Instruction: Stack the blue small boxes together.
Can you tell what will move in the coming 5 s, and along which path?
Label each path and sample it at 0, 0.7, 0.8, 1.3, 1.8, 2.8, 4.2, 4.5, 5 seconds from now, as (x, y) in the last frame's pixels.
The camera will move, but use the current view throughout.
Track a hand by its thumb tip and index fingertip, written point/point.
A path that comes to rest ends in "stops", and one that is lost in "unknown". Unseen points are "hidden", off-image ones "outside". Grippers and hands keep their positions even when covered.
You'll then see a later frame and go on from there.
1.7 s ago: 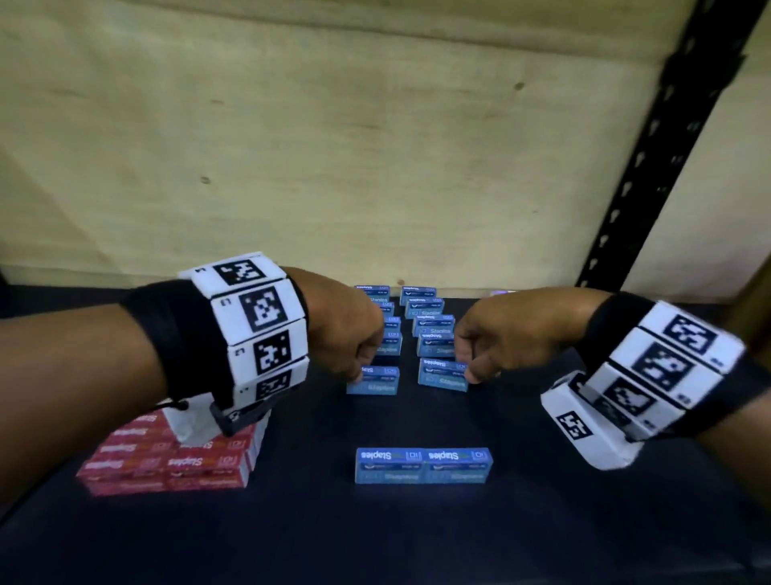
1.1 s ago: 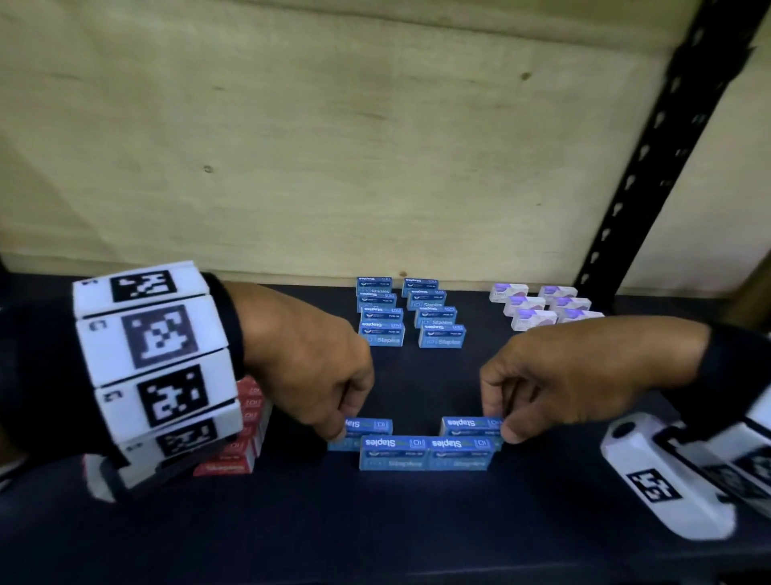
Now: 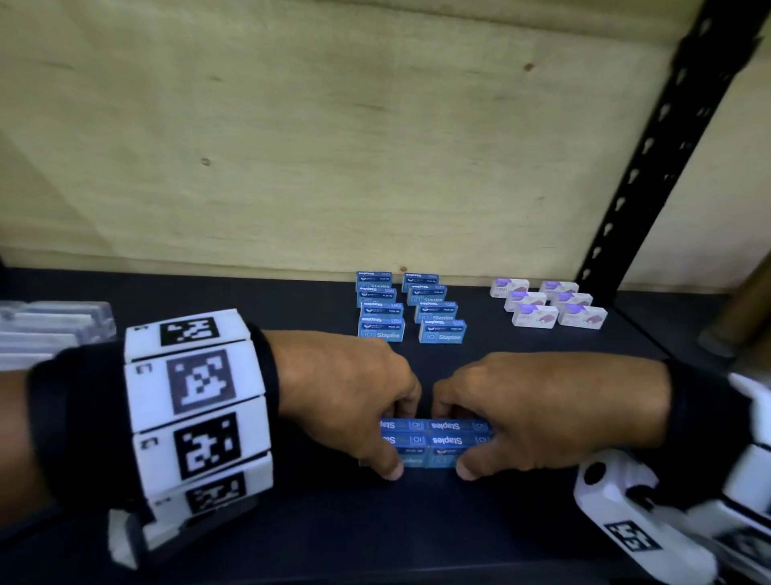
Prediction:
small blue staples box: (382, 329) (382, 329) (382, 329) (382, 328) (381, 355) (370, 414) (393, 412) stops
small blue staples box: (442, 332) (442, 332) (442, 332) (441, 331) (446, 357) (470, 416) (454, 413) stops
left hand: (417, 468)/(415, 424) (402, 456)/(411, 398) (404, 405)/(403, 361) (377, 328)/(366, 307) (373, 348)/(361, 340) (349, 406)/(373, 405) (365, 403)/(386, 396) (370, 304)/(367, 291) (379, 312)/(370, 296)
right hand: (446, 476)/(434, 432) (474, 463)/(441, 405) (469, 419)/(445, 375) (457, 332)/(452, 317) (460, 364)/(461, 353) (498, 417)/(473, 414) (481, 408)/(460, 402) (458, 312)/(450, 299) (447, 313)/(445, 303)

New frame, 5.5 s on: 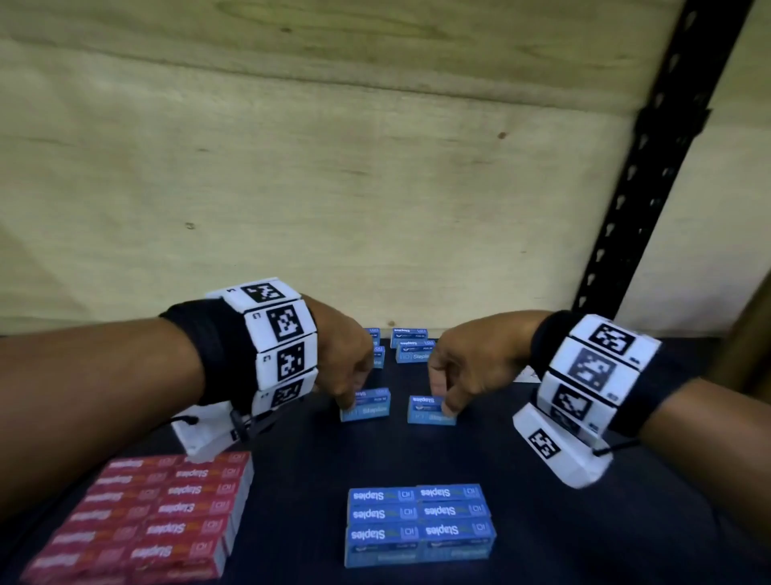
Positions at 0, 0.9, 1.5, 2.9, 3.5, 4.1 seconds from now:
small blue staples box: (365, 405) (351, 480) (367, 487) (382, 480) stops
small blue staples box: (431, 410) (472, 482) (451, 480) stops
small blue staples box: (376, 356) (376, 356) (376, 356) (363, 353) (362, 354) (368, 410)
small blue staples box: (414, 352) (414, 352) (414, 352) (413, 349) (411, 351) (429, 415)
left hand: (360, 401)/(354, 390) (330, 473)/(362, 461) (341, 489)/(375, 480) (352, 361)/(356, 339) (353, 348)/(353, 339) (359, 402)/(352, 400)
right hand: (442, 413)/(444, 402) (508, 493)/(469, 473) (478, 478)/(448, 475) (428, 359)/(417, 337) (424, 351)/(423, 344) (442, 417)/(438, 408)

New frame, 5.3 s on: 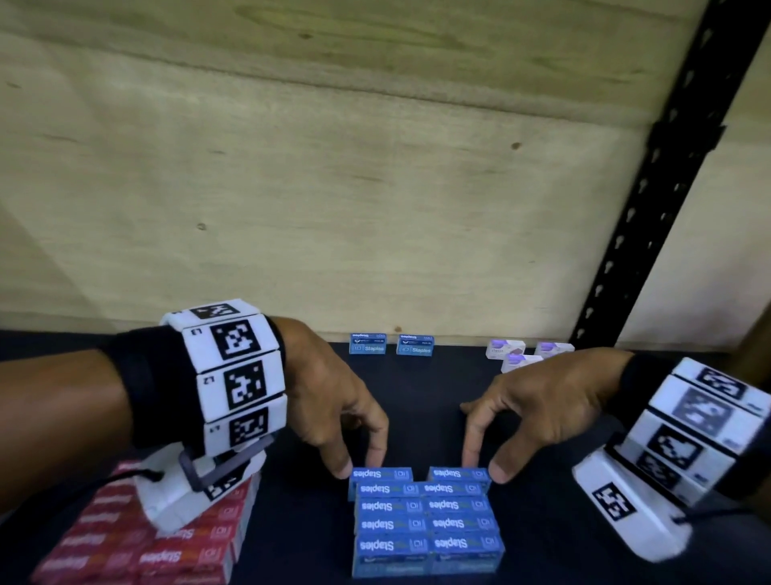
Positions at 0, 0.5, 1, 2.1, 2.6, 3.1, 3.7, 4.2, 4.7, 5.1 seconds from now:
small blue staples box: (367, 344) (367, 344) (367, 344) (370, 339) (364, 348) (371, 407) (375, 465) (377, 463) (389, 460) (387, 461)
small blue staples box: (416, 345) (416, 345) (416, 345) (414, 343) (417, 355) (428, 407) (452, 459) (454, 461) (447, 459) (444, 460)
right hand: (491, 480)/(462, 470) (474, 481)/(450, 470) (469, 448)/(455, 431) (430, 346)/(432, 343) (430, 356)/(432, 349) (444, 408)/(442, 396) (476, 471)/(467, 452) (479, 469)/(456, 459) (465, 469)/(444, 463) (468, 473)/(446, 462)

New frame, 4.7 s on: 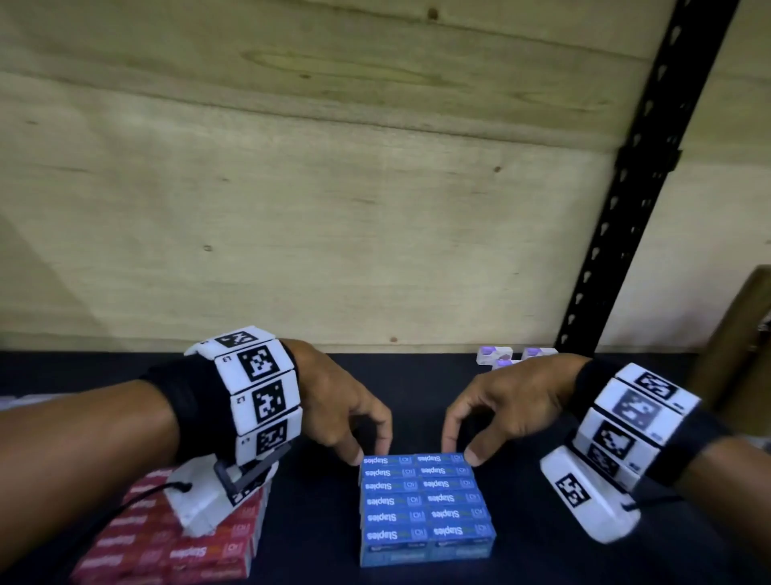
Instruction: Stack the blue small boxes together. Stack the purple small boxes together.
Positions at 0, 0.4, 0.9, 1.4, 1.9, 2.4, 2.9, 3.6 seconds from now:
small purple and white box: hidden hidden hidden (524, 384) (521, 386) (544, 446) (557, 504) (568, 504)
small purple and white box: hidden hidden hidden (564, 382) (563, 389) (596, 449) (618, 497) (624, 502)
left hand: (368, 460)/(389, 454) (369, 463)/(387, 460) (370, 439)/(389, 435) (538, 376)/(528, 357) (526, 382)/(516, 366) (548, 432)/(551, 420) (560, 500)/(537, 484) (580, 498)/(553, 478)
right hand: (459, 467)/(439, 462) (461, 470)/(441, 461) (487, 426)/(474, 423) (584, 379)/(577, 367) (577, 391)/(574, 380) (616, 458)/(608, 442) (642, 514)/(629, 493) (646, 516)/(630, 494)

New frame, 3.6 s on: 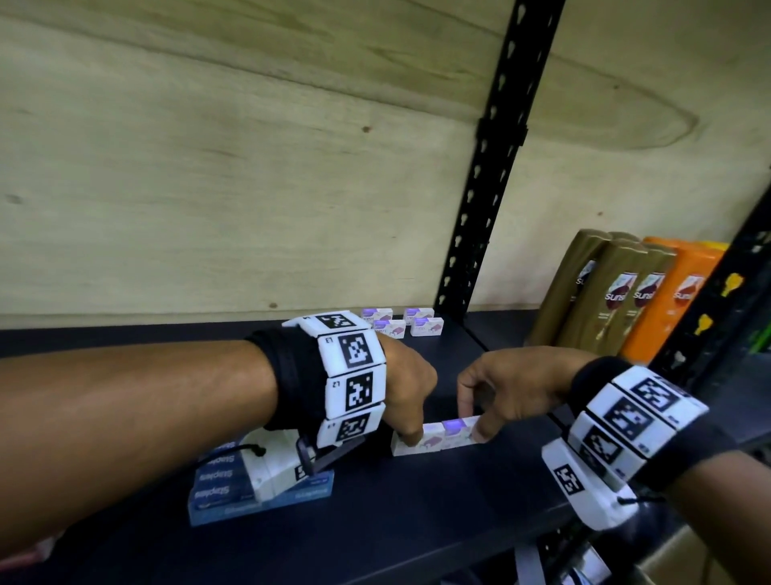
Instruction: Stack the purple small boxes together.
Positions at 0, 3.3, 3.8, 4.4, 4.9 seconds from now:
small purple and white box: (389, 328) hidden hidden (424, 422) (416, 422)
small purple and white box: (426, 326) (464, 414) stops
right hand: (473, 440)/(463, 424) (493, 418)/(475, 408) (489, 447)/(459, 418) (479, 447)/(452, 423) (464, 373)/(451, 367)

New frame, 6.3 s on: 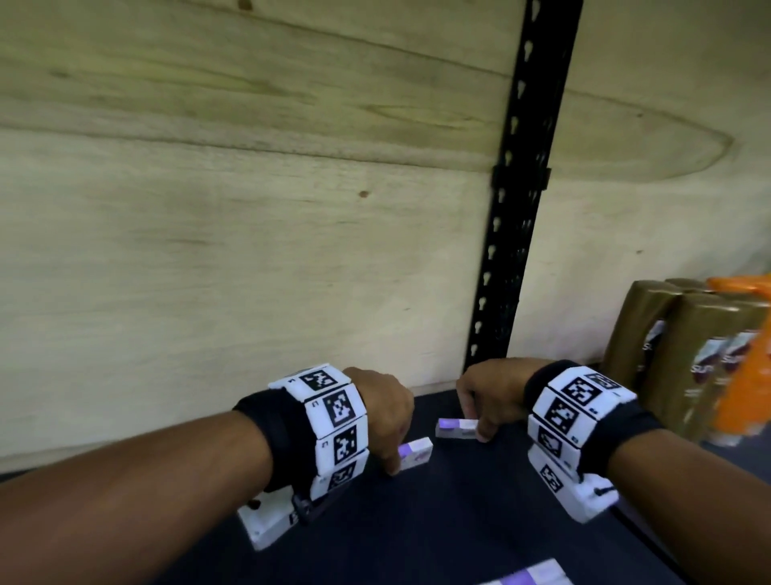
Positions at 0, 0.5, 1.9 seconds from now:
small purple and white box: (413, 455) (429, 567) outside
small purple and white box: (459, 428) (493, 519) (514, 556)
left hand: (402, 466)/(387, 445) (417, 564)/(404, 529) outside/(445, 575)
right hand: (484, 439)/(474, 420) (529, 516)/(507, 492) (533, 544)/(515, 553)

